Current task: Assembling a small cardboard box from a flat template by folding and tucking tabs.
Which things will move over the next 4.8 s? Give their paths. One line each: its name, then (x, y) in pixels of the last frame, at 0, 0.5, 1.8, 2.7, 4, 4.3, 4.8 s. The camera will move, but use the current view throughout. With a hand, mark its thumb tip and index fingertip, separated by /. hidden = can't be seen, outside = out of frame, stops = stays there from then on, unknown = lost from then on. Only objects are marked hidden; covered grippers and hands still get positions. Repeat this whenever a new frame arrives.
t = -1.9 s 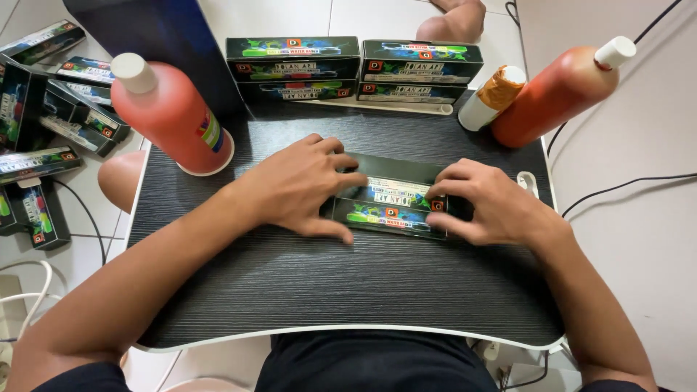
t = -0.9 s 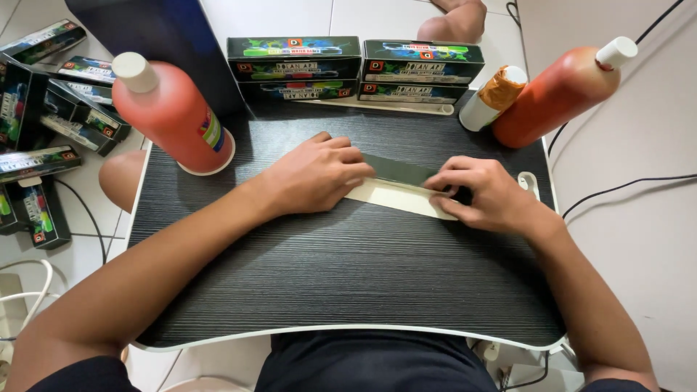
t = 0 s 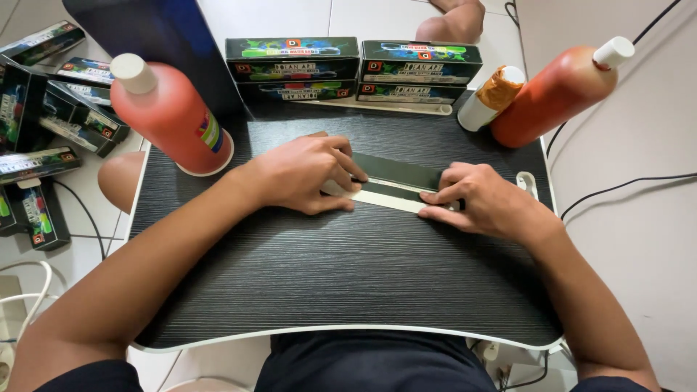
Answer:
printed cardboard box template: (392, 184) (395, 184) (403, 169) (398, 167) (390, 180) stops
left hand: (354, 207)/(350, 194) (346, 205)/(345, 189) (351, 156)/(370, 139) (354, 153)/(368, 124) (364, 178)/(372, 179) (353, 187)/(351, 182) (343, 183)/(342, 180)
right hand: (427, 213)/(430, 212) (440, 225)/(453, 212) (451, 176)/(447, 149) (437, 170)/(440, 150) (411, 188)/(402, 190) (430, 191)/(419, 195) (442, 194)/(440, 194)

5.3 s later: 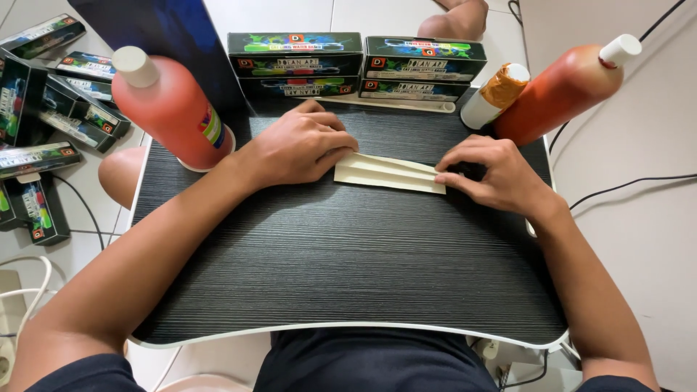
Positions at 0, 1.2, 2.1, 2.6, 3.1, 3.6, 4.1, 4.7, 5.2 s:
left hand: (347, 154)/(343, 153) (341, 152)/(350, 140) (339, 153)/(358, 99) (343, 153)/(347, 140) (346, 154)/(345, 155) (347, 155)/(346, 153) (342, 144)/(341, 157) (343, 153)/(336, 140) (352, 174)/(332, 150)
right hand: (438, 179)/(438, 173) (441, 170)/(434, 156) (440, 173)/(436, 157) (440, 172)/(441, 154) (439, 171)/(438, 153) (439, 170)/(438, 171) (440, 167)/(436, 163) (442, 173)/(450, 157) (433, 193)/(443, 161)

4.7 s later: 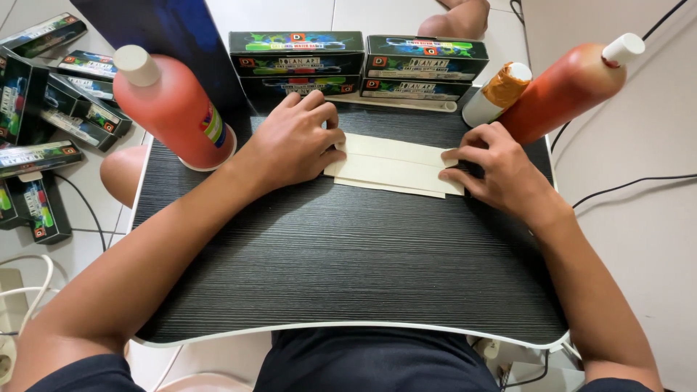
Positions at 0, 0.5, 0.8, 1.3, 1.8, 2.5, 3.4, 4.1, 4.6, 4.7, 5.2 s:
printed cardboard box template: (393, 164) (394, 164) (395, 165) (398, 160) (400, 157) (402, 175) (400, 172) (400, 182) (397, 187) stops
left hand: (342, 153)/(335, 140) (352, 175)/(332, 151) (354, 152)/(337, 147) (358, 131)/(363, 139) (361, 196)/(354, 158) (351, 205)/(348, 188) (346, 196)/(354, 171) (334, 212)/(333, 202) (308, 203)/(340, 208) (310, 216)/(342, 209) (309, 202)/(336, 195)
right hand: (441, 173)/(449, 157) (432, 193)/(443, 161) (440, 171)/(446, 162) (439, 158)/(442, 139) (430, 196)/(436, 156) (440, 222)/(438, 208) (439, 209)/(438, 191) (450, 238)/(451, 223) (469, 242)/(446, 230) (474, 239)/(446, 231) (466, 232)/(444, 229)

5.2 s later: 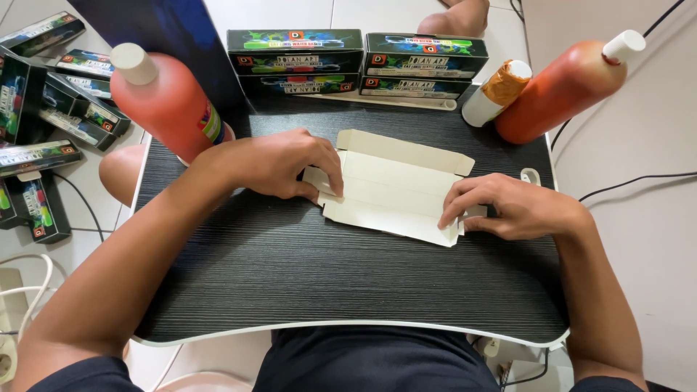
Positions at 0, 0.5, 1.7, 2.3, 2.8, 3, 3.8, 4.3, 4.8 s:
left hand: (309, 202)/(336, 195) (306, 195)/(331, 197) (335, 204)/(339, 196) (370, 230)/(364, 211) (385, 231)/(379, 211) (375, 222)/(384, 209) (387, 230)/(378, 213) (380, 233)/(379, 214) (361, 184)/(367, 187)
right hand: (467, 233)/(445, 229) (464, 235)/(444, 229) (454, 233)/(451, 223) (433, 249)/(439, 237) (427, 245)/(438, 236) (432, 237)/(441, 235) (392, 232)/(432, 230) (409, 238)/(427, 229) (404, 212)/(409, 216)

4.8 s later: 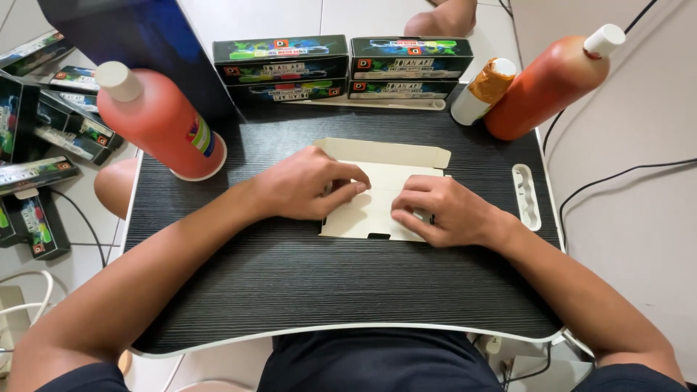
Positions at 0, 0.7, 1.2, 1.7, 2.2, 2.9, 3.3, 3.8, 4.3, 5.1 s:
printed cardboard box template: (381, 191) (387, 193) (387, 192) (388, 192) (386, 190) (364, 223) (372, 230) (368, 221) (372, 221) (376, 220)
left hand: (353, 187)/(360, 189) (332, 237)/(356, 193) (319, 238)/(357, 193) (313, 235)/(355, 194) (324, 227)/(348, 194) (358, 181)/(365, 147) (358, 195)/(361, 171) (347, 176)/(371, 143) (375, 242)/(398, 189) (373, 232)/(400, 197)
right hand: (397, 213)/(402, 217) (437, 256)/(432, 225) (448, 247)/(456, 215) (450, 253)/(457, 217) (444, 243)/(455, 215) (393, 230)/(376, 213) (409, 277)/(380, 217) (413, 258)/(391, 221) (437, 241)/(405, 220) (443, 216)/(427, 202)

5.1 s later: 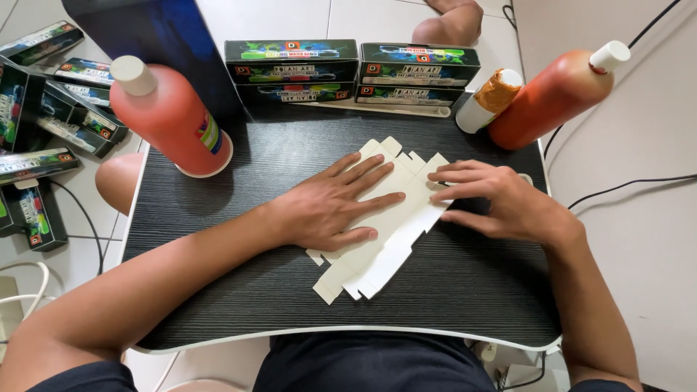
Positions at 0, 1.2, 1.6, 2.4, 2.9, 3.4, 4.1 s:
printed cardboard box template: (377, 220) (365, 217) (366, 219) (365, 218) (362, 218) (373, 203) (386, 204)
left hand: (375, 231)/(401, 197) (323, 277)/(391, 182) (361, 258)/(381, 207) (363, 255)/(375, 205) (360, 204)/(388, 166) (370, 206)/(359, 122) (366, 185)/(348, 92)
right hand: (444, 217)/(429, 202) (408, 194)/(403, 195) (413, 198)/(408, 195) (366, 249)/(380, 254) (369, 250)/(358, 224) (423, 179)/(438, 168) (419, 183)/(426, 143)

